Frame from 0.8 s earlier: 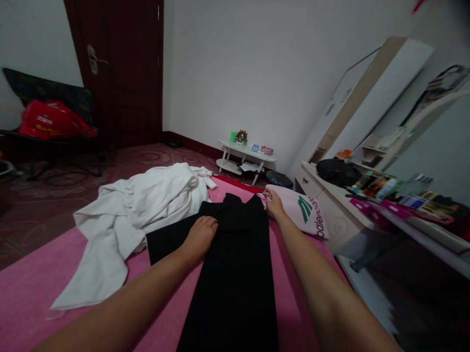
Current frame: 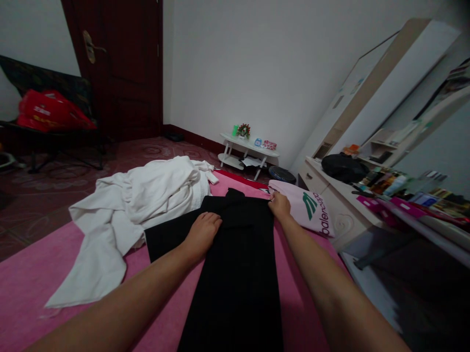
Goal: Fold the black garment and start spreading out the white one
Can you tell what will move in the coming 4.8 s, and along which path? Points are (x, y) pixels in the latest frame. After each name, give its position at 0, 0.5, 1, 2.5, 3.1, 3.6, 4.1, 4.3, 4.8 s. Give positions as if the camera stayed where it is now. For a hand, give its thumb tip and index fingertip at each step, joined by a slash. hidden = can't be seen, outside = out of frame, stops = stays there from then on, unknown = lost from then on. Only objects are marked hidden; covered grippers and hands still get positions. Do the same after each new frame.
black top with white collar: (234, 264) (235, 270) (235, 281) (236, 315) outside outside outside outside (237, 337)
left hand: (216, 226)/(224, 223) (217, 226)/(223, 224) (207, 217)/(196, 207) (245, 280)/(258, 265) (244, 349)/outside outside (251, 345)/outside (235, 347)/(286, 345) (197, 321)/(230, 326)
right hand: (272, 203)/(270, 201) (244, 205)/(247, 196) (240, 224)/(247, 213) (260, 234)/(262, 220) (316, 333)/(289, 331) outside outside outside outside/(253, 340)

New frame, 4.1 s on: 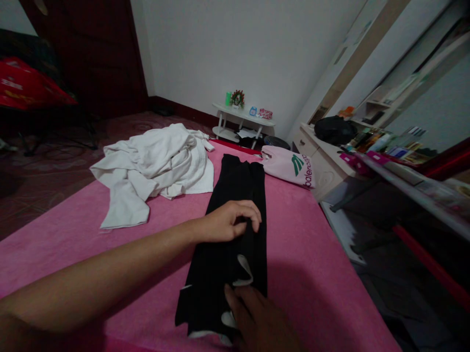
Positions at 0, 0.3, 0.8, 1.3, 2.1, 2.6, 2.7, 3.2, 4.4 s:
black top with white collar: (231, 249) (231, 251) (233, 235) (252, 193) (242, 202) (240, 202) (240, 201) (240, 199) (246, 193)
left hand: (241, 230)/(258, 235) (232, 237)/(263, 230) (206, 229)/(229, 229) (231, 198)/(230, 197) (229, 176)/(230, 162) (230, 164)/(232, 166) (232, 162)/(232, 166) (233, 152)/(234, 150) (241, 149)/(238, 151)
right hand: (235, 329)/(221, 288) (256, 305)/(238, 299) (260, 250)/(244, 236) (269, 198)/(270, 188) (260, 184)/(264, 173) (261, 170)/(257, 171) (261, 170)/(257, 171) (264, 170)/(261, 177) (282, 168)/(279, 169)

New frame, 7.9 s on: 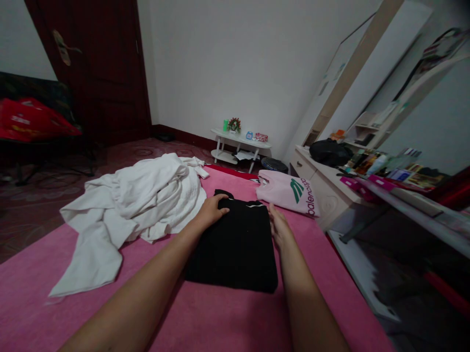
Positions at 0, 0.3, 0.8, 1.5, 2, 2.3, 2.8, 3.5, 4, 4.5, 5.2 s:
black top with white collar: (235, 244) (236, 243) (232, 251) (235, 254) (237, 255) (236, 254) (232, 253) (205, 258) (298, 195) (303, 229) (299, 228)
left hand: (228, 207)/(231, 195) (225, 203)/(227, 190) (236, 220)/(240, 206) (226, 231)/(229, 219) (226, 233)/(237, 230) (226, 232)/(236, 229) (227, 230)/(234, 228) (206, 216)/(213, 211) (203, 212)/(208, 207) (206, 214)/(212, 212) (209, 216)/(214, 214)

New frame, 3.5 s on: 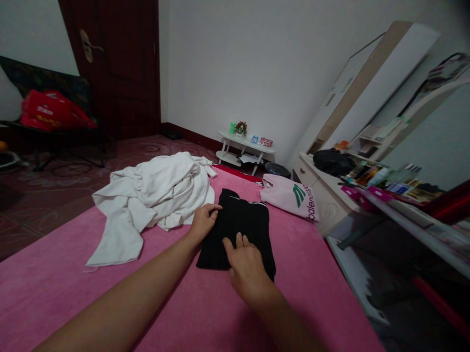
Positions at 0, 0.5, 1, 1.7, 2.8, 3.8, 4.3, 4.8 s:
black top with white collar: (239, 231) (301, 199) (304, 230) (300, 230) stops
white long-sleeved top: (163, 190) (163, 190) (163, 190) (163, 190) (163, 190) (169, 192) (193, 213) (217, 233)
left hand: (216, 211)/(222, 208) (214, 208)/(218, 204) (216, 210)/(221, 208) (218, 211)/(222, 211) (193, 187)/(200, 178) (219, 201)/(227, 200) unknown
right hand: (237, 270)/(223, 242) (338, 197)/(335, 191) (334, 235)/(340, 229) (325, 228)/(330, 220) (226, 230)/(226, 219) (233, 222)/(231, 216) (226, 234)/(225, 214) (271, 209)/(273, 210)

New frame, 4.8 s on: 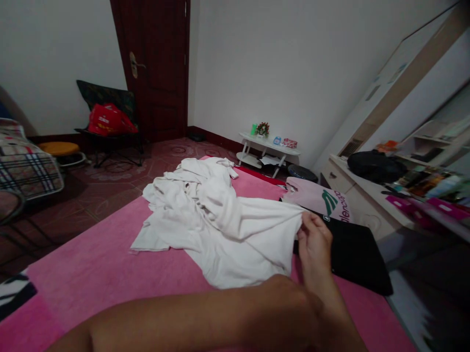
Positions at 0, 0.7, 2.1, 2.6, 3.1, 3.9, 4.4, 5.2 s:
white long-sleeved top: (239, 235) (253, 248) (260, 239) (241, 214) (234, 210) (241, 217) (242, 220) (262, 222)
left hand: (313, 344)/(314, 344) (244, 245)/(250, 229) (253, 276)/(256, 269) (226, 169)/(219, 171) (214, 158)/(206, 162) (225, 174)/(217, 175) (227, 176)/(221, 175) (222, 199)/(225, 200)
right hand: (299, 215)/(300, 217) (279, 221)/(281, 230) (300, 211)/(293, 218) (229, 252)/(224, 240) (239, 256)/(236, 254) (296, 233)/(289, 220) (267, 231)/(261, 224) (345, 220)/(345, 220)

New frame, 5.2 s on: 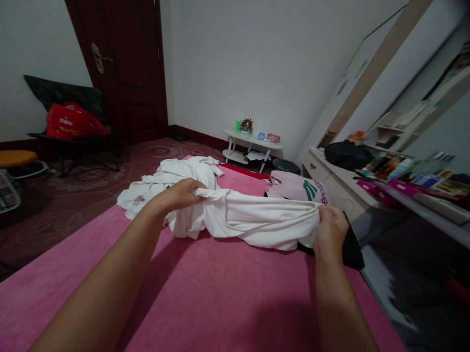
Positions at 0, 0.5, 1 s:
white long-sleeved top: (246, 217) (239, 211) (215, 273)
left hand: (204, 199)/(208, 199) (188, 175)/(186, 177) (235, 199)/(239, 194)
right hand: (321, 207)/(321, 207) (296, 206)/(300, 209) (248, 242)/(258, 196)

